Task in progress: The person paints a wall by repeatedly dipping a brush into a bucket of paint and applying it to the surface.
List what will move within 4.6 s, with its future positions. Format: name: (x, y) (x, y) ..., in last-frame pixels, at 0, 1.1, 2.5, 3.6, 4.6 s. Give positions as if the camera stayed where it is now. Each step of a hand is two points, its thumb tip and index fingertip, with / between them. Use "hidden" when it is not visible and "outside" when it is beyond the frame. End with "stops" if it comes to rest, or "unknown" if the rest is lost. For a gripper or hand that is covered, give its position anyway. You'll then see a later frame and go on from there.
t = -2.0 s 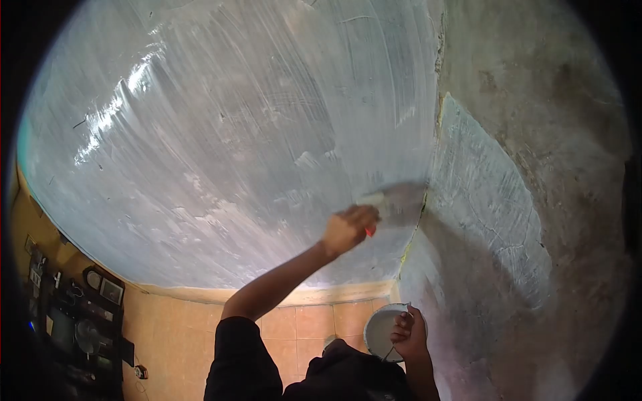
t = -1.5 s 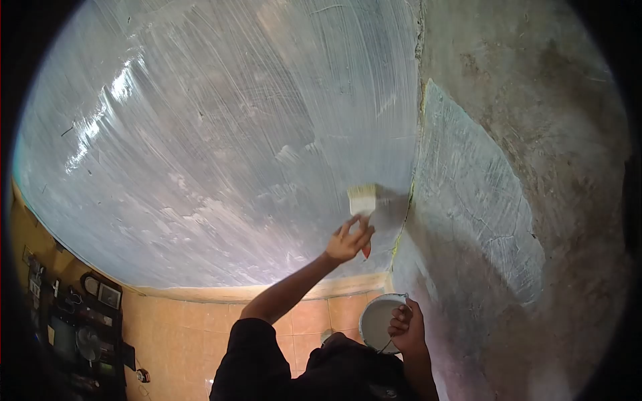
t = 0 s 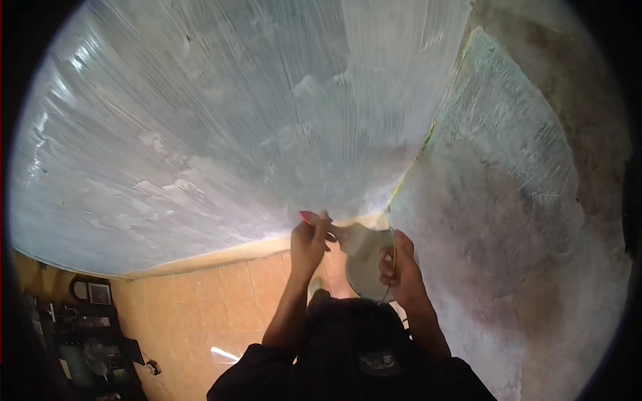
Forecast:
paintbrush with red-tipped handle: (341, 234) (288, 220) (293, 218) (315, 211) hidden
small paint bucket with wire handle: (377, 267) (284, 249) (299, 240) (341, 238) (375, 248)
left hand: (328, 216)/(331, 225) (292, 222)/(285, 220) (297, 221)/(290, 215) (311, 226)/(309, 213) unknown
right hand: (400, 242)/(394, 234) (323, 214)/(299, 216) (334, 203)/(312, 205) (362, 192)/(346, 193) (400, 208)/(387, 209)

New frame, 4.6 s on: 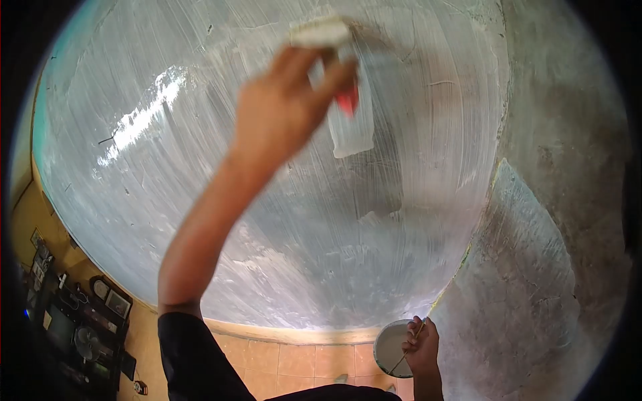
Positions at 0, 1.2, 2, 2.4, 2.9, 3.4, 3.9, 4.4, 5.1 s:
paintbrush with red-tipped handle: (330, 54) (350, 19) (402, 234) (391, 139) (410, 258) (390, 153) (384, 248) (355, 131) (365, 164)
small paint bucket with wire handle: (401, 349) (411, 353) (427, 357) (426, 356) (431, 357) (427, 355) (426, 356) (414, 355) (427, 361)
left hand: (335, 89)/(345, 70) (360, 32)/(361, 21) (402, 251)/(410, 244) (399, 173)/(410, 162) (409, 272)/(414, 265) (396, 191)/(409, 180) (386, 258)/(388, 251) (364, 169)/(372, 159) (356, 165)/(366, 155)
right hand: (428, 318)/(417, 319) (436, 324)/(427, 325) (448, 328)/(439, 329) (450, 329)/(441, 329) (452, 328)/(443, 328) (448, 329)/(440, 329) (444, 327)/(435, 327) (436, 327)/(427, 329) (445, 333)/(437, 333)

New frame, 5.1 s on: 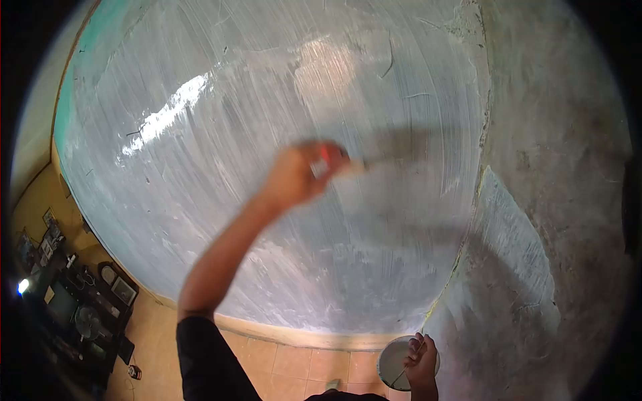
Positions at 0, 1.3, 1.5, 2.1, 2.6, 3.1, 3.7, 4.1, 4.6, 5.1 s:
paintbrush with red-tipped handle: (340, 164) (348, 38) outside (394, 300) (357, 190) (373, 305) (434, 235) (420, 242) (406, 317) (427, 206)
small paint bucket with wire handle: (406, 363) (407, 360) (409, 357) (419, 370) (419, 364) (418, 363) (425, 369) (426, 370) (422, 369) (413, 366)
left hand: (333, 165)/(341, 157) (351, 33)/(350, 27) outside (390, 317)/(399, 311) (366, 212)/(367, 208) (376, 320)/(380, 316) (433, 248)/(438, 242) (419, 272)/(433, 264) (408, 325)/(410, 319) (432, 210)/(434, 202)
right hand: (426, 336)/(418, 336) (426, 333)/(419, 333) (429, 333)/(422, 332) (436, 344)/(429, 344) (442, 340)/(433, 339) (439, 339)/(431, 339) (445, 347)/(438, 345) (447, 349)/(439, 347) (437, 347)/(431, 346) (429, 345)/(422, 344)

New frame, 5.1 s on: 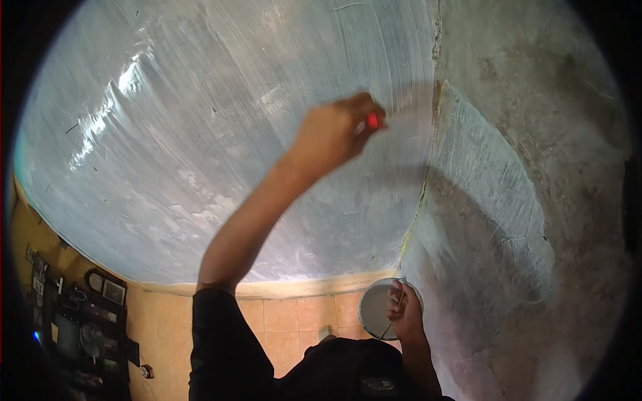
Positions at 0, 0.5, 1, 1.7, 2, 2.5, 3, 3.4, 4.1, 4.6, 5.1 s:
paintbrush with red-tipped handle: (370, 121) (339, 145) (365, 264) (321, 264) (299, 259) (312, 276) (285, 273) (264, 271) (260, 259) stops
small paint bucket with wire handle: (390, 309) (390, 306) (355, 295) (295, 272) (284, 271) (264, 267) (251, 263) (246, 264) (242, 262) stops
left hand: (377, 126)/(378, 116) (334, 142)/(332, 135) (341, 258)/(350, 262) (314, 294)/(318, 291) (295, 282)/(299, 276) (264, 268)/(269, 272) (250, 261)/(257, 265) (244, 263)/(252, 267) stops
right hand: (404, 284)/(396, 283) (396, 282)/(396, 274) (362, 270)/(354, 269) (314, 258)/(305, 266) (296, 259)/(289, 267) (308, 286)/(310, 297) (293, 284)/(301, 279) (270, 277)/(276, 270) (260, 259)/(268, 256) stops

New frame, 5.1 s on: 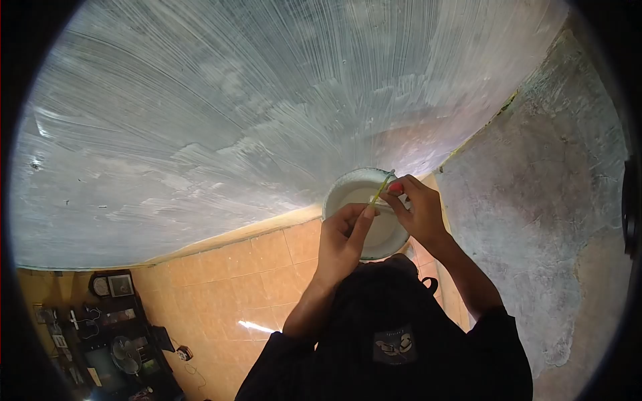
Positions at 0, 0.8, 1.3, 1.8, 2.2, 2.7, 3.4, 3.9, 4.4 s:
paintbrush with red-tipped handle: (386, 197) (390, 190) (444, 144) hidden hidden outside (471, 33) hidden (442, 94)
small paint bucket with wire handle: (367, 214) (359, 212) (345, 211) (345, 220) (351, 225) (352, 234) (357, 244) (356, 244) (371, 251)
left hand: (370, 209)/(377, 213) (354, 203)/(363, 203) (336, 198)/(350, 192) (338, 209)/(351, 204) (342, 213)/(354, 210) (347, 222)/(357, 219) (352, 233)/(361, 230) (352, 232)/(362, 230) (366, 243)/(373, 239)
right hand: (385, 196)/(394, 191) (394, 198)/(405, 193) (481, 150)/(490, 143) unknown

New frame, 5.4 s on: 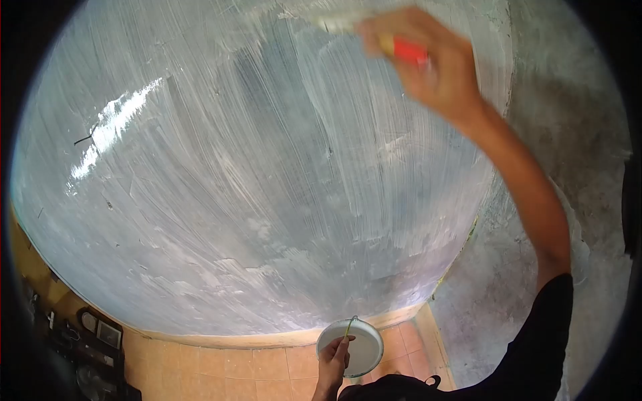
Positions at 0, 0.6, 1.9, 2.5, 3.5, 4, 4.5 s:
paintbrush with red-tipped handle: (366, 32) (388, 278) (347, 271) hidden (357, 243) (356, 127) (385, 290)
small paint bucket with wire handle: (350, 348) (344, 353) (316, 358) (307, 356) (307, 357) (322, 358) (337, 358)
left hand: (346, 340)/(353, 339) (340, 347)/(347, 346) (314, 350)/(322, 350) (301, 344)/(310, 342) (302, 349)/(311, 348) unknown
right hand: (372, 52)/(374, 45) (392, 289)/(392, 290) (354, 281)/(349, 279) outside (366, 253)/(363, 254) (367, 158)/(362, 159) (389, 305)/(388, 305)

